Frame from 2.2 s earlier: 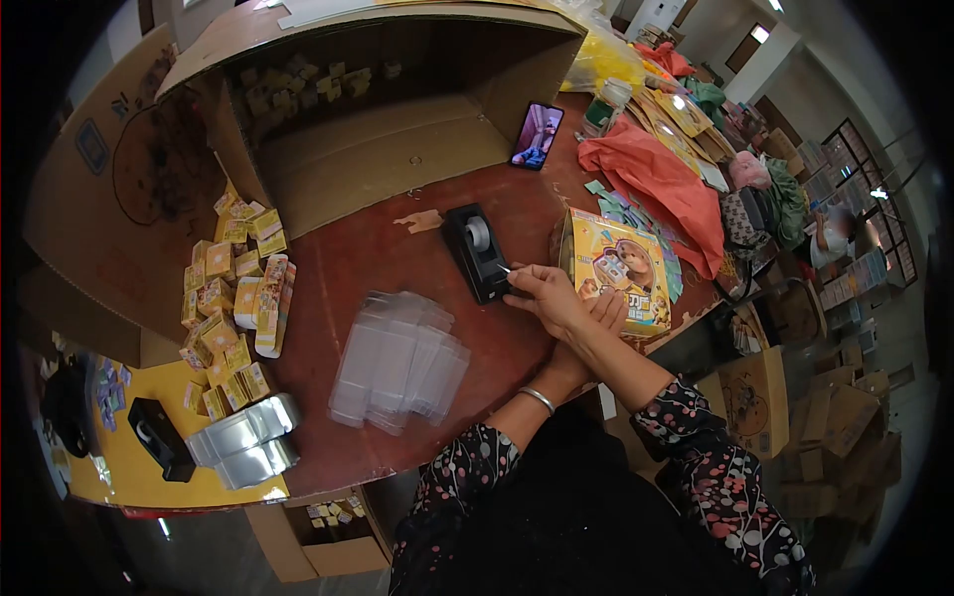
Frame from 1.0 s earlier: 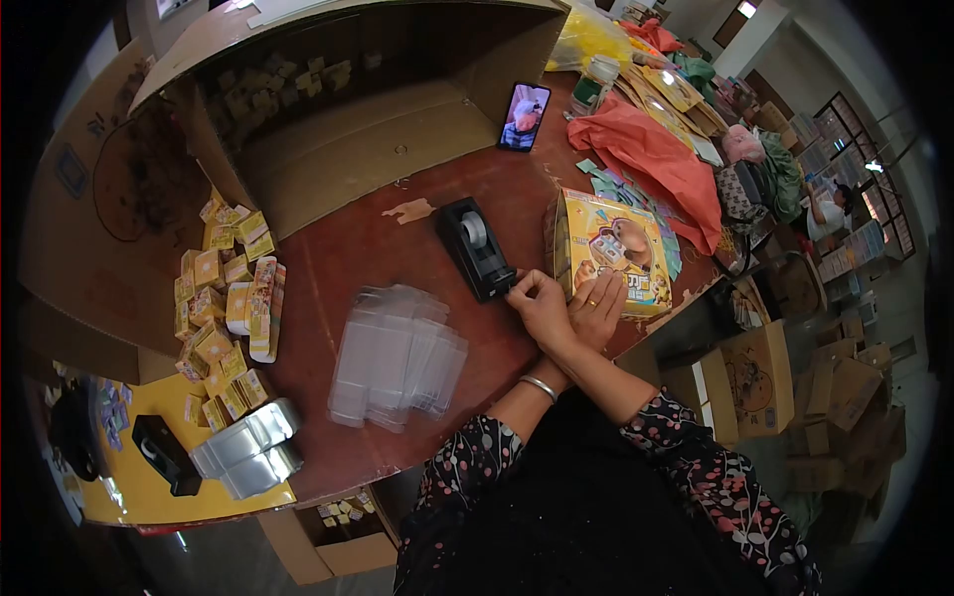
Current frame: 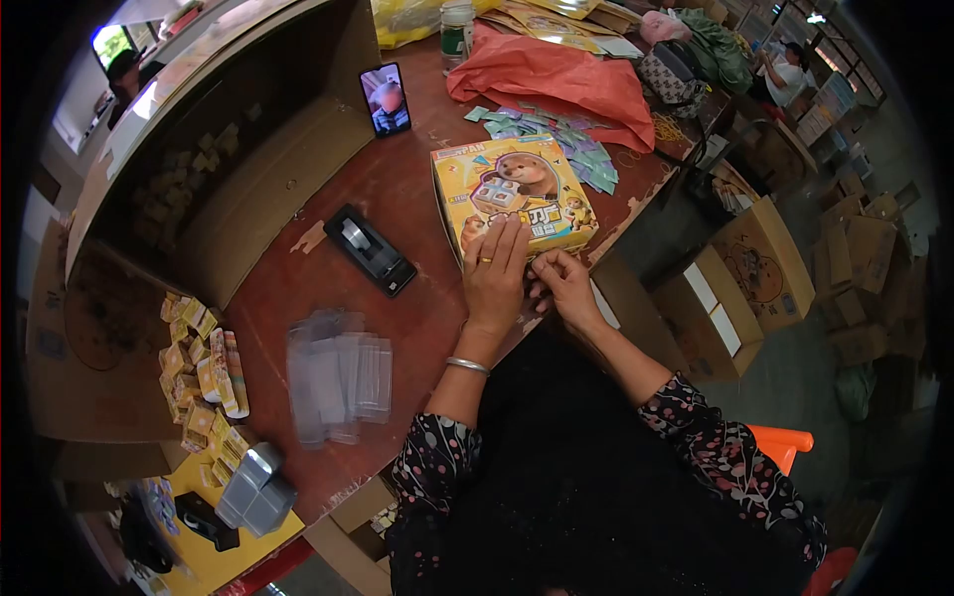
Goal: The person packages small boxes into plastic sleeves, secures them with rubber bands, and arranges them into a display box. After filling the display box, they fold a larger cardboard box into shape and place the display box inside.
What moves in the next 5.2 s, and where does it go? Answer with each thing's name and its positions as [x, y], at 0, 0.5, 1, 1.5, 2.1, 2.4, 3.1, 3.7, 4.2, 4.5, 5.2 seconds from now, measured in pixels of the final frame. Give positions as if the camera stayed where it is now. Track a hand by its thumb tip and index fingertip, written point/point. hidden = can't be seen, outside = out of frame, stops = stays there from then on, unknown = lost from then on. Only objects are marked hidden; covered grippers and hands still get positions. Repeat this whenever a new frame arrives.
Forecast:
yellow printed display box: [511, 201] [511, 201] [511, 201] [511, 201] [511, 201] [511, 201] [515, 194] [530, 212] [542, 228] stops
left hand: [522, 255]/[524, 227] [523, 256]/[525, 226] [522, 257]/[525, 226] [522, 258]/[525, 227] [522, 258]/[526, 225] [535, 261]/[527, 226] [524, 256]/[515, 217] [519, 279]/[478, 222] [566, 304]/[556, 221] [566, 296]/[552, 227] [566, 293]/[548, 230]
right hand: [535, 260]/[533, 268] [531, 253]/[533, 269] [530, 259]/[541, 271] [530, 268]/[556, 270] [550, 242]/[574, 251] [582, 233]/[589, 250] [591, 234]/[597, 248] [588, 264]/[604, 217] [569, 309]/[563, 305] [562, 300]/[557, 304] [567, 301]/[560, 303]

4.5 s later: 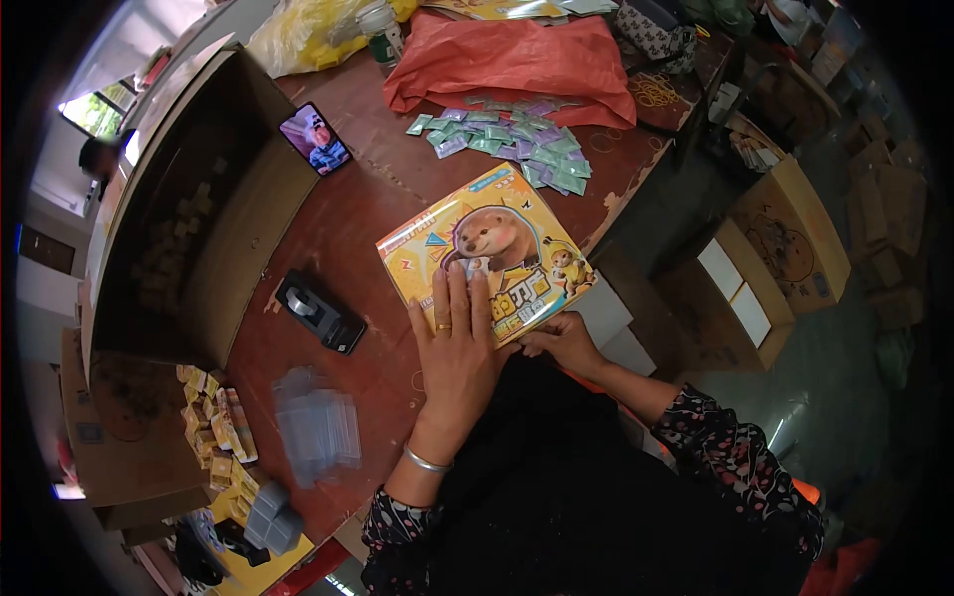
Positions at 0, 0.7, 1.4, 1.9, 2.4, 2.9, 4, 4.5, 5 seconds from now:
yellow printed display box: [486, 253] [487, 256] [479, 246] [462, 273] [465, 248] [471, 242] [617, 252] [654, 341] [671, 348]
left hand: [514, 344]/[477, 276] [514, 341]/[474, 280] [537, 354]/[449, 315] [343, 321]/[401, 299] [304, 237]/[365, 246] [317, 219]/[401, 241] [493, 312]/[488, 246] [541, 359]/[539, 328] [590, 359]/[596, 344]
right hand: [524, 336]/[520, 339] [532, 334]/[526, 336] [559, 318]/[554, 288] [589, 246]/[571, 266] [571, 262]/[535, 319] [569, 254]/[536, 313] [714, 257]/[659, 248] [703, 331]/[678, 336] [705, 348]/[692, 354]

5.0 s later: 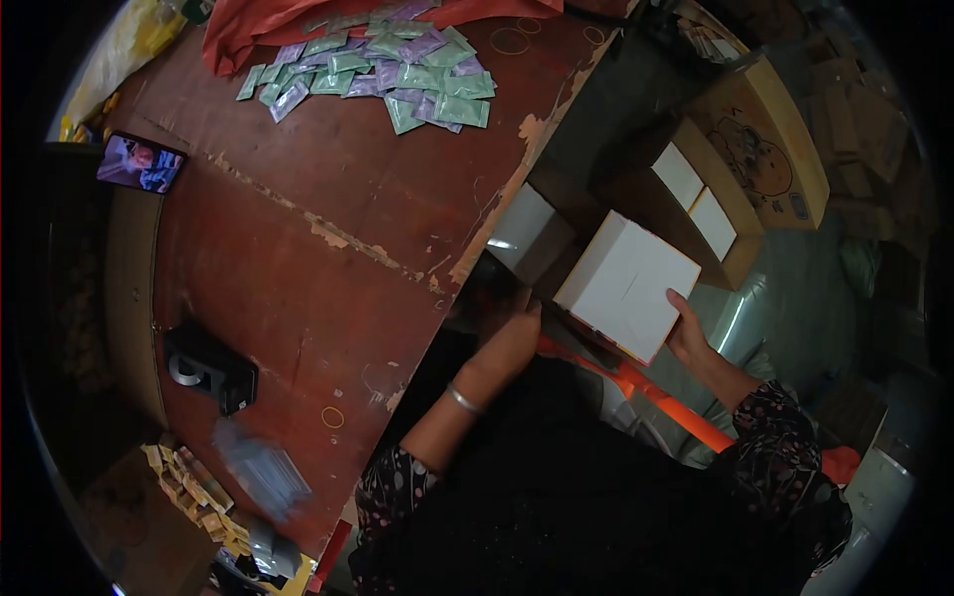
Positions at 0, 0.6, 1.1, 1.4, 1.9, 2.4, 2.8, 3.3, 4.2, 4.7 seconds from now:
yellow printed display box: [629, 288] [621, 292] [617, 293] [590, 282] [578, 274] [579, 280] stops
left hand: [530, 322]/[535, 301] [552, 328]/[538, 314] [538, 320]/[533, 320] [533, 321]/[529, 324] [539, 326]/[528, 324] [535, 326]/[530, 324] [533, 322]/[535, 320] [536, 326]/[538, 298] [521, 347]/[511, 320] [522, 454]/[516, 432]
right hand: [671, 291]/[655, 289] [654, 311]/[660, 306] [651, 312]/[645, 317] [618, 295]/[623, 296] [604, 285]/[612, 290] [597, 292]/[594, 303] [570, 325]/[574, 323] [580, 316]/[573, 310] [642, 310]/[639, 313] [656, 319]/[670, 326]

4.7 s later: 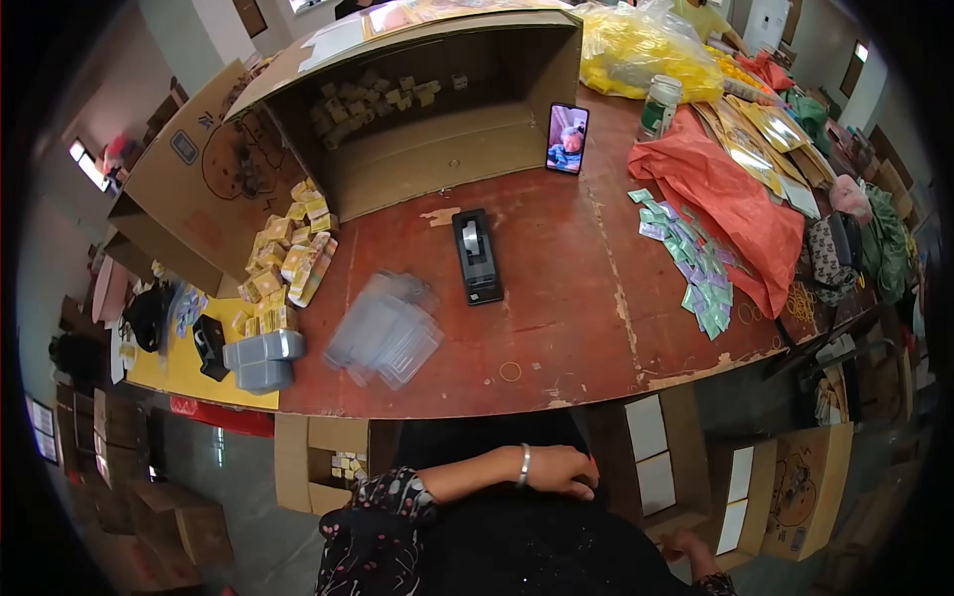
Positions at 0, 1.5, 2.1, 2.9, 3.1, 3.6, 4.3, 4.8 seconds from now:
black tape dispenser: [477, 256] [610, 283] stops
bunch of small yellow boxes: [274, 274] [274, 274] [274, 274] [272, 276] [272, 276] [304, 274] [307, 265] [327, 271]
left hand: [589, 498]/[587, 490] [207, 478]/[195, 459] [260, 318]/[235, 305] [283, 326]/[255, 307] [282, 320]/[258, 305] [317, 301]/[284, 270] [265, 247]/[259, 247] [302, 203]/[307, 197]
right hand: [659, 539]/[662, 551] [602, 311]/[655, 282] [518, 389]/[519, 359] [515, 384]/[506, 366] stops

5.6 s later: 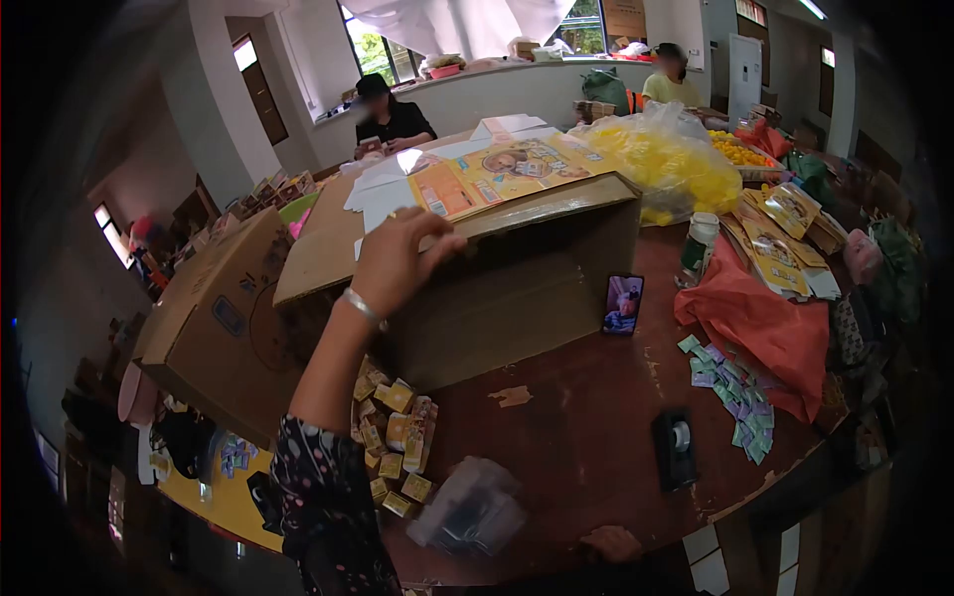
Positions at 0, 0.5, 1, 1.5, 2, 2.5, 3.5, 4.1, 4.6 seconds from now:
white and yellow folding box: [484, 174] [521, 164] outside outside [309, 413] [432, 337] outside [371, 575] [478, 471]
left hand: [463, 246]/[444, 235] [478, 210]/[467, 203] [310, 60]/[306, 52] [280, 498]/[293, 550] [292, 503]/[331, 382] [255, 348]/[309, 254] [352, 486]/[377, 427] [358, 479]/[377, 431] [195, 409]/[227, 370]
right hand: [591, 544]/[587, 531] [595, 540]/[590, 530] [597, 549]/[588, 542] [666, 421]/[678, 286] [587, 413]/[570, 393] [647, 487]/[602, 428] outside outside [676, 479]/[774, 516]

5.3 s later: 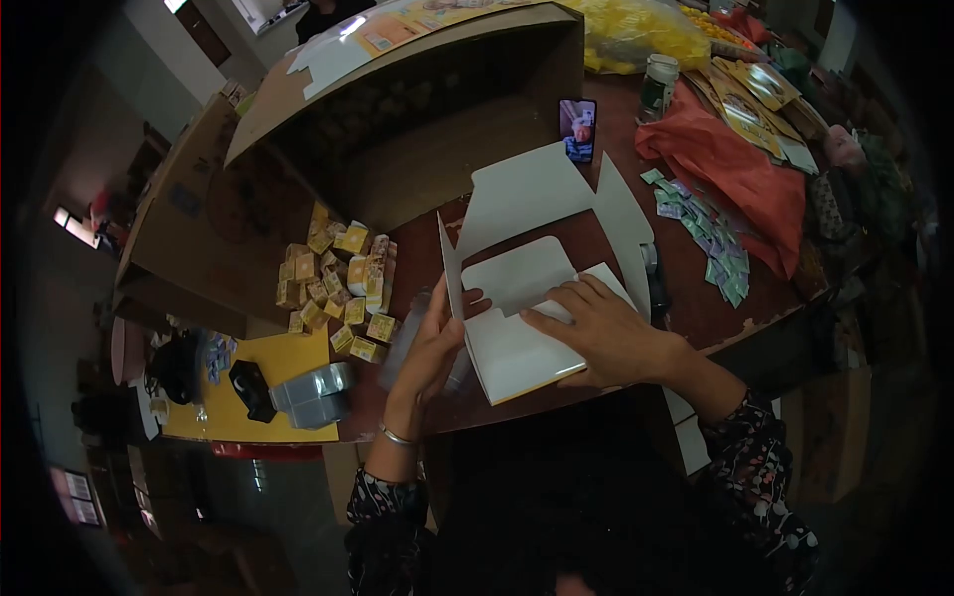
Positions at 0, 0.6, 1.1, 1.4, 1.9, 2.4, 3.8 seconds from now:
white and yellow folding box: [540, 291] [525, 309] [534, 309] [544, 306] [539, 307] [546, 316] [561, 327]
left hand: [457, 320]/[458, 272] [484, 309]/[445, 295] [494, 310]/[462, 287] [504, 309]/[472, 286] [500, 309]/[463, 288] [509, 315]/[473, 282] [489, 294]/[493, 267]
right hand: [563, 382]/[527, 317] [555, 393]/[527, 330] [609, 396]/[613, 322] [598, 269]/[589, 199] [572, 268]/[574, 218] [563, 292]/[522, 242] [553, 240]/[557, 256]

